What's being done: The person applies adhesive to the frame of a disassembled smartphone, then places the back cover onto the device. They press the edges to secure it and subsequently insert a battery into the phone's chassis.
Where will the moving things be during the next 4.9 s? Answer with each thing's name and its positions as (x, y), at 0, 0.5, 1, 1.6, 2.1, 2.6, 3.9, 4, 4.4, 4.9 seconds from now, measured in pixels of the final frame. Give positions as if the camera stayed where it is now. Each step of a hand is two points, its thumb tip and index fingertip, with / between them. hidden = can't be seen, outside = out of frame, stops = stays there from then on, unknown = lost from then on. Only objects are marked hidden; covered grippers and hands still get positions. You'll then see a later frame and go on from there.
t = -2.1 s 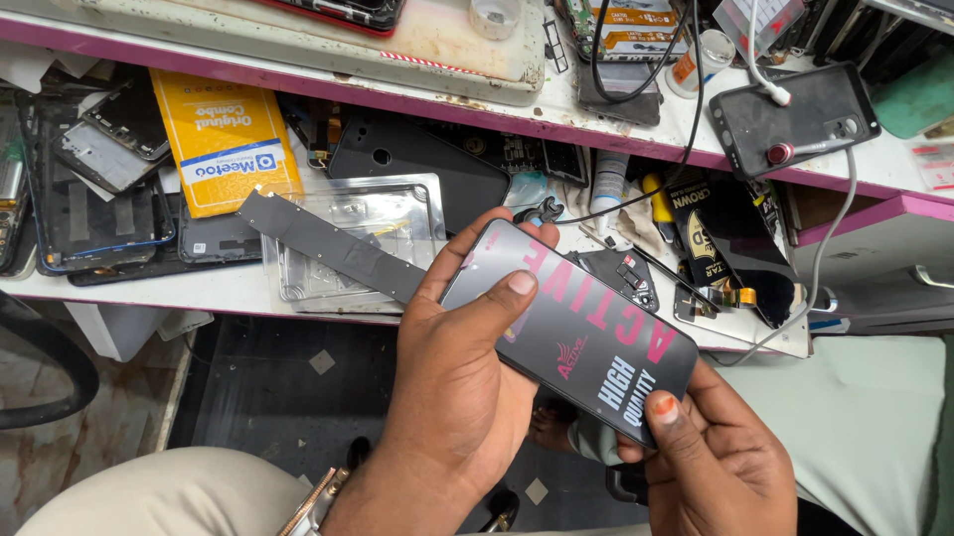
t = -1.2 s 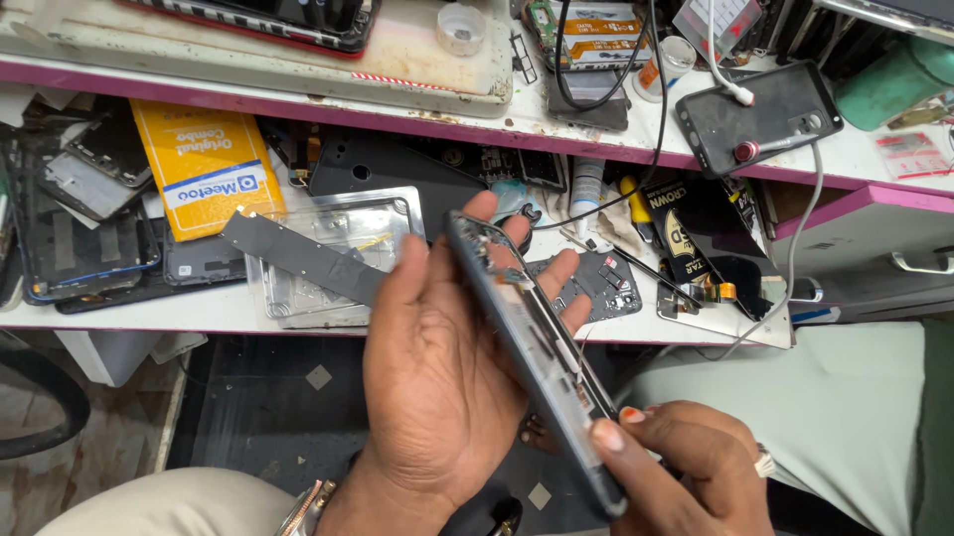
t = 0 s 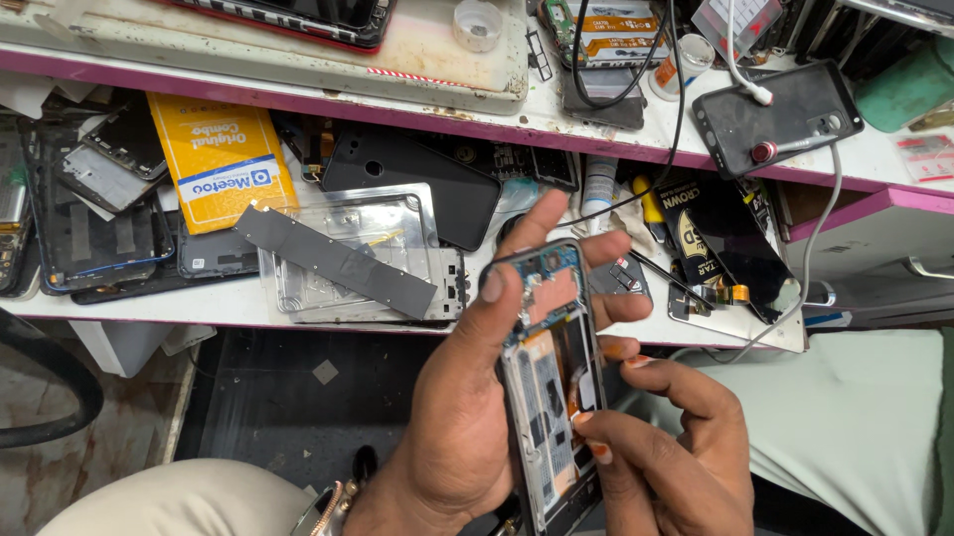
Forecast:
disassembled smartphone: (552, 390) (584, 412) (603, 426) (619, 439) stops
left hand: (483, 264)/(560, 199) (540, 301)/(612, 248) (577, 318)/(639, 273) (611, 341)/(663, 297) (607, 340)/(657, 297) (601, 341)/(654, 298) (603, 345)/(654, 301) (605, 347)/(656, 302) stops
right hand: (589, 429)/(589, 415) (611, 420)/(611, 402) (628, 418)/(636, 397) (645, 405)/(663, 386) (643, 409)/(662, 393) (637, 402)/(650, 386) (638, 412)/(649, 396) (639, 413)/(654, 390) (634, 407)/(651, 393) (632, 407)/(646, 399)

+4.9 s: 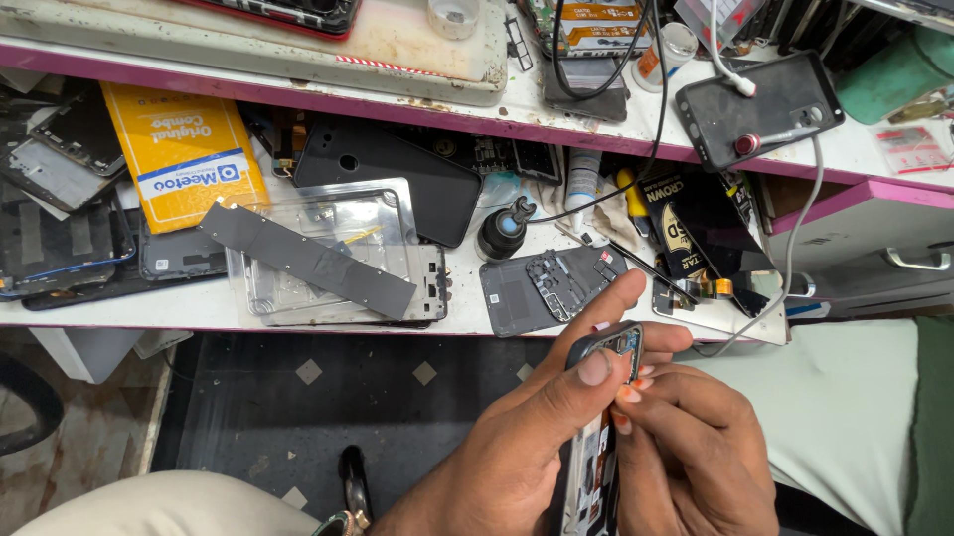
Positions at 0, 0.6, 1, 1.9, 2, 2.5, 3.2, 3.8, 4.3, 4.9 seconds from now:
disassembled smartphone: (598, 435) (594, 439) (629, 397) (587, 421) (588, 424) (589, 421) (632, 394) (659, 396) (673, 398) (690, 400)
left hand: (589, 343)/(638, 294) (607, 355)/(641, 303) (642, 385)/(647, 310) (592, 335)/(643, 286) (592, 334)/(645, 286) (567, 313)/(647, 293) (639, 373)/(650, 328) (671, 385)/(681, 350) (680, 401)/(663, 361) (693, 419)/(690, 358)
right hand: (615, 400)/(629, 392) (612, 411)/(632, 391) (636, 405)/(655, 387) (608, 401)/(621, 386) (611, 402)/(625, 386) (622, 406)/(641, 382) (677, 386)/(731, 346) (692, 399)/(731, 355) (703, 412)/(731, 360) (713, 415)/(749, 370)

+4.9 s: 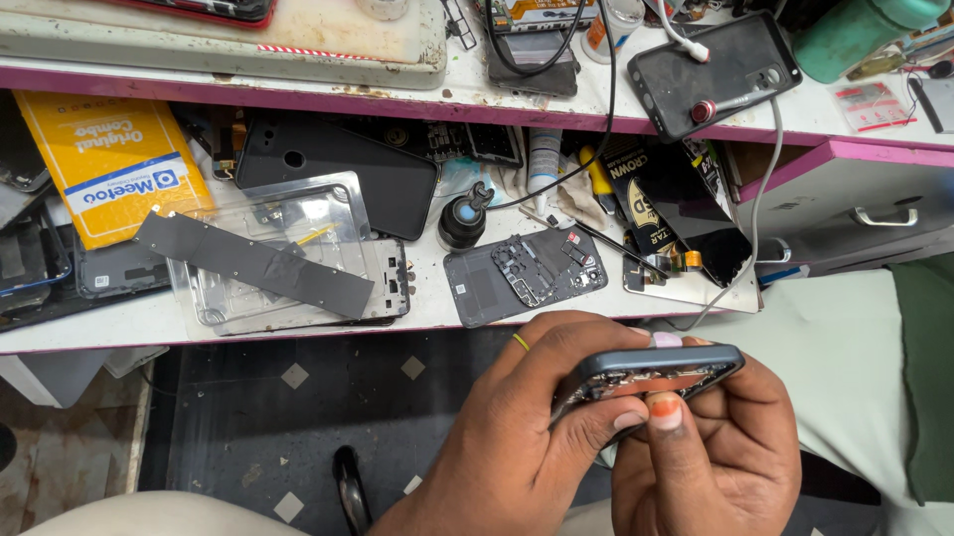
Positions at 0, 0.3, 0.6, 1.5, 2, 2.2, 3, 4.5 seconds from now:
disassembled smartphone: (641, 387) (647, 385) (646, 383) (655, 382) (641, 384) (643, 387) (611, 384) (575, 338)
left hand: (635, 407)/(632, 345) (637, 411)/(644, 347) (635, 411)/(641, 347) (642, 424)/(654, 358) (638, 406)/(653, 346) (639, 413)/(656, 348) (603, 403)/(603, 307) (566, 369)/(567, 300)
right hand: (670, 399)/(704, 351) (674, 407)/(699, 359) (669, 399)/(697, 359) (668, 396)/(693, 358) (659, 402)/(673, 359) (659, 403)/(677, 359) (633, 381)/(646, 325) (590, 376)/(610, 293)

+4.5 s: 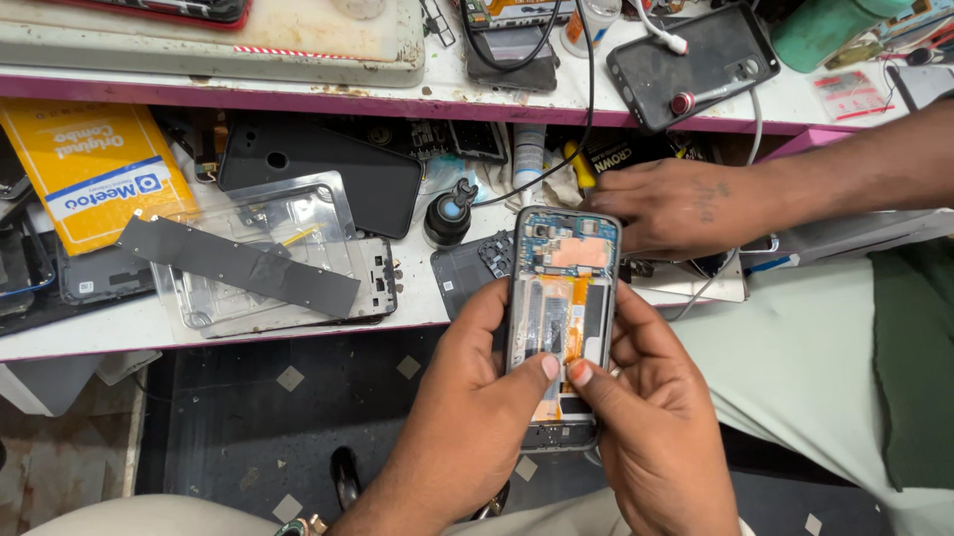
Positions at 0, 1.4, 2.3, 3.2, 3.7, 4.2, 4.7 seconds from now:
disassembled smartphone: (562, 328) (519, 302) (474, 320) (471, 324) (470, 326) (486, 334) (494, 343)
translucent plastic film: (546, 339) (516, 326) (472, 354) (470, 363) (473, 366) (486, 375) (491, 385)
left hand: (553, 358)/(553, 290) (464, 309)/(503, 250) (357, 320)/(508, 274) (333, 363)/(471, 287) (330, 336)/(494, 262) (376, 382)/(481, 313) (385, 393)/(474, 295)
right hand: (577, 364)/(597, 282) (522, 388)/(528, 373) (500, 397)/(502, 391) (468, 424)/(478, 413) (480, 429)/(488, 414) (483, 430)/(490, 413) (492, 428)/(496, 421)

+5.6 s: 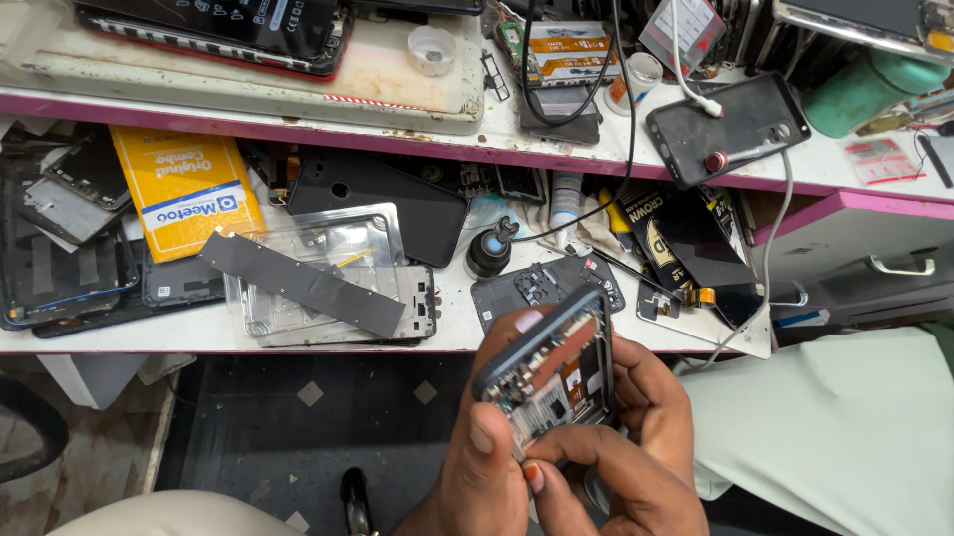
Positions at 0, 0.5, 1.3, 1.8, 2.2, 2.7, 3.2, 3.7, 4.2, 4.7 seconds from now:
disassembled smartphone: (549, 375) (562, 377) (637, 351) (635, 355) (617, 361) (619, 359) (621, 358) (619, 347) (619, 356) (615, 354)
translucent plastic film: (543, 412) (548, 410) (619, 369) (618, 379) (602, 377) (604, 366) stops
left hand: (473, 398)/(569, 324) (484, 390)/(587, 331) (595, 412)/(634, 322) (603, 414)/(632, 327) (591, 399)/(608, 327) (593, 399)/(613, 323) (593, 405)/(618, 321) (587, 409)/(607, 320) (584, 407)/(596, 317) (585, 407)/(595, 319)
right hand: (530, 456)/(539, 448) (530, 454)/(532, 442) (606, 411)/(610, 405) (625, 403)/(633, 393) (628, 402)/(623, 390) (604, 406)/(609, 378) (595, 407)/(602, 387) (593, 405)/(604, 394) (607, 406)/(623, 389) (600, 410)/(601, 389)

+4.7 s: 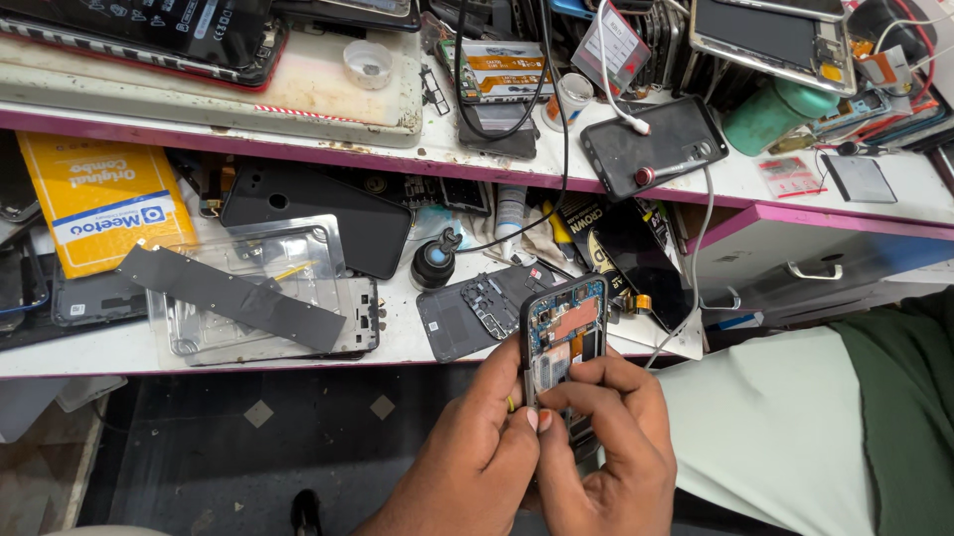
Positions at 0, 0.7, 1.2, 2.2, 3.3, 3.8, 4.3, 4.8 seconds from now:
disassembled smartphone: (565, 362) (555, 364) (566, 368) (523, 354) (520, 361) (528, 371) (528, 376) (538, 389)
translucent plastic film: (550, 372) (542, 371) (553, 384) (519, 362) (539, 375) (556, 388) (549, 398) (560, 414)
left hand: (536, 415)/(545, 328) (540, 398)/(549, 340) (541, 405)/(554, 341) (507, 376)/(508, 320) (508, 387)/(501, 296) (515, 385)/(507, 302) (514, 399)/(497, 312) (521, 409)/(517, 322)
right hand: (552, 417)/(552, 397) (540, 411)/(544, 389) (566, 398)/(579, 396) (533, 413)/(550, 380) (568, 403)/(567, 408) (583, 401)/(591, 377) (576, 421)/(567, 413) (566, 392)/(573, 384)

